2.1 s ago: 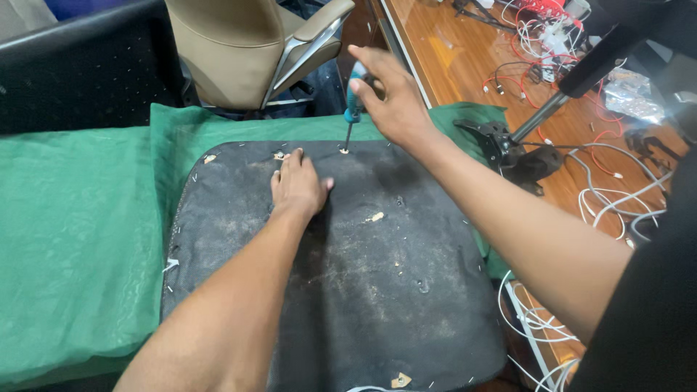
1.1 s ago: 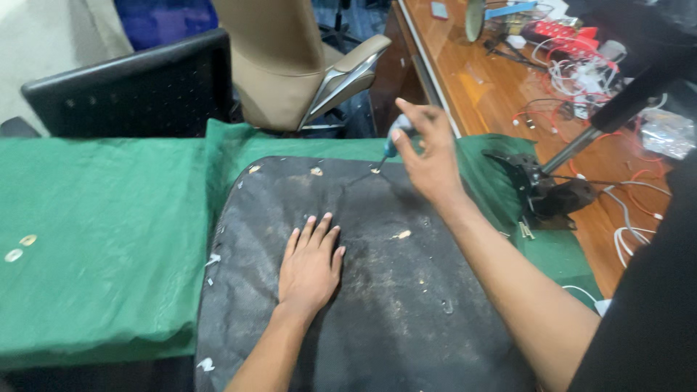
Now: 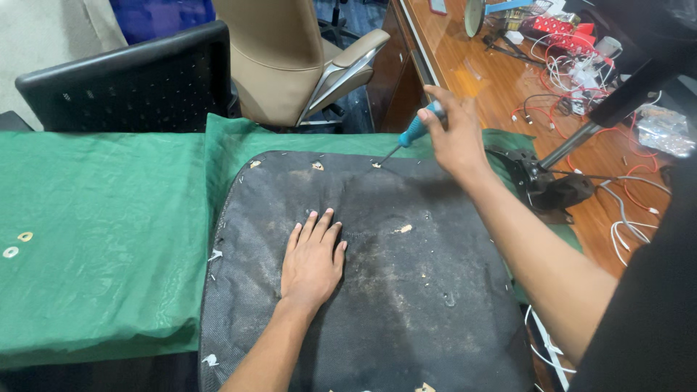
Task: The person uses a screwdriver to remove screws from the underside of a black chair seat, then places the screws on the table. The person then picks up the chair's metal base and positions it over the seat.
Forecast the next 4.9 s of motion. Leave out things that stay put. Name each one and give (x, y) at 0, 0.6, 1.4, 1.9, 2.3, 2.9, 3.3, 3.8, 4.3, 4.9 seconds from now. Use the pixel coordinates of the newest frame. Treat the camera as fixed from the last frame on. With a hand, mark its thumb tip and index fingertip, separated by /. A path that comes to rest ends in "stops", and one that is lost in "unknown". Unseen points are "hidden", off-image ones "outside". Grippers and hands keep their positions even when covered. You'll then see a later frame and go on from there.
right hand: (424, 119)/(431, 87) (412, 115)/(420, 80) (415, 117)/(421, 81) (413, 120)/(419, 84) (419, 119)/(422, 83) (422, 119)/(429, 82) (419, 119)/(420, 81) (422, 118)/(428, 99) stops

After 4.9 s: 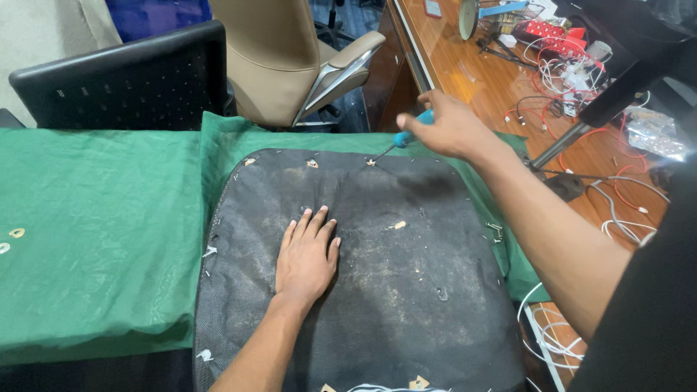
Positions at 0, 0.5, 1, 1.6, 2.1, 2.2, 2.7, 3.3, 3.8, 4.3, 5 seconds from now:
teal-handled screwdriver: (405, 136) (404, 136) (403, 135) (403, 136) (400, 136) (399, 136) (407, 141) (380, 161) (342, 212) stops
left hand: (336, 239)/(331, 219) (337, 240)/(332, 219) (335, 239)/(330, 219) (336, 240)/(331, 219) (336, 240)/(330, 219) (336, 240)/(330, 219) (334, 239)/(329, 219) (336, 241)/(331, 220) (356, 203)/(344, 181) (348, 196)/(350, 192) (346, 194)/(348, 192)
right hand: (409, 118)/(427, 102) (409, 113)/(428, 102) (409, 109)/(428, 109) (410, 125)/(412, 105) (411, 127)/(415, 107) (404, 127)/(416, 99) (409, 119)/(431, 105) (385, 175)/(391, 156) (380, 183)/(387, 182) (373, 151)/(384, 153) (375, 154)/(377, 151)

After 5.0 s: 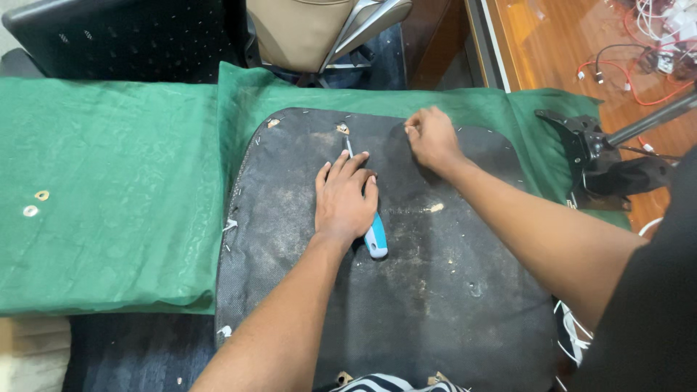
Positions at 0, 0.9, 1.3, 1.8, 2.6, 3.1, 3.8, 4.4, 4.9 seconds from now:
small metal screw: hidden hidden (407, 127) (412, 125) (412, 126) (419, 118) (501, 216) (558, 228) hidden
left hand: (371, 180)/(373, 176) (369, 181)/(370, 179) (369, 179)/(371, 177) (370, 179)/(371, 177) (369, 179)/(371, 177) (369, 180)/(371, 177) (379, 181)/(379, 165) (536, 251)/(544, 241) (449, 230)/(459, 215)
right hand: (407, 129)/(408, 125) (403, 129)/(409, 121) (409, 131)/(410, 118) (406, 130)/(411, 113) (407, 129)/(407, 111) (419, 119)/(418, 106) (495, 215)/(495, 204) (554, 227)/(559, 220) (547, 230)/(544, 221)

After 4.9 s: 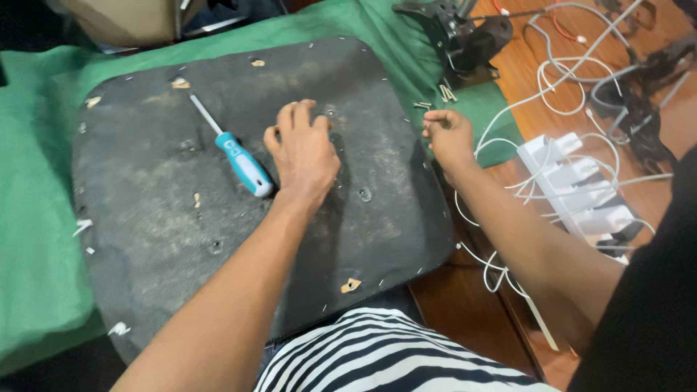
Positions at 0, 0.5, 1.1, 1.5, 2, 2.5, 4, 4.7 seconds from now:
teal-handled screwdriver: (233, 149) (224, 142) (234, 124) (193, 83) (100, 25) (91, 10) outside (68, 2)
small metal screw: (93, 101) (93, 101) (93, 101) (93, 101) (93, 101) hidden (82, 66) (85, 69)
left hand: (323, 145)/(328, 127) (258, 169)/(213, 142) (257, 114)/(261, 116) (210, 112)/(222, 112) (151, 94)/(135, 74) (135, 77)/(139, 75) (141, 87)/(131, 79) (141, 90)/(121, 82)
right hand: (429, 125)/(426, 117) (350, 136)/(346, 126) (259, 161)/(257, 119) (216, 76)/(218, 31) (105, 0)/outside outside outside outside

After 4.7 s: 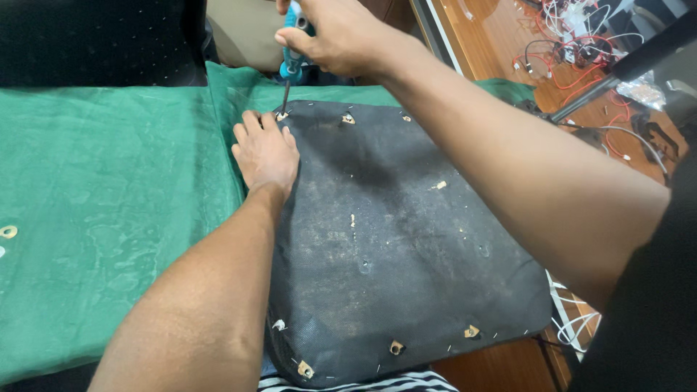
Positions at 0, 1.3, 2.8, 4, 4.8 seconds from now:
teal-handled screwdriver: (292, 60) (313, 69) (308, 77) (320, 83) (317, 81)
left hand: (288, 132)/(271, 121) (293, 160)/(272, 136) (291, 164)/(272, 140) stops
right hand: (288, 37)/(292, 12) (317, 45)/outside (300, 56)/(308, 30) (323, 74)/(327, 43) (316, 57)/(327, 36)

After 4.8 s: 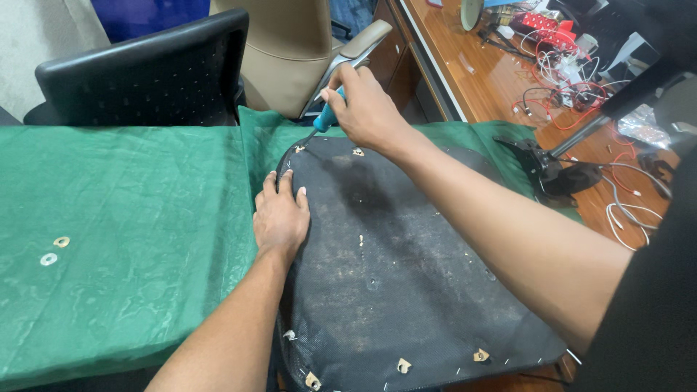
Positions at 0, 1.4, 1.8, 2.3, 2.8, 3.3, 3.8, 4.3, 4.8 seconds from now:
teal-handled screwdriver: (326, 118) (355, 187) stops
left hand: (302, 191)/(286, 171) (294, 156)/(301, 149) (307, 151)/(297, 143) (311, 146)/(297, 143) (303, 155)/(301, 146) (302, 154)/(299, 148) (308, 150)/(296, 148) (307, 146)/(292, 146) (302, 147)/(292, 144)
right hand: (325, 98)/(334, 82) (356, 214)/(368, 202) stops

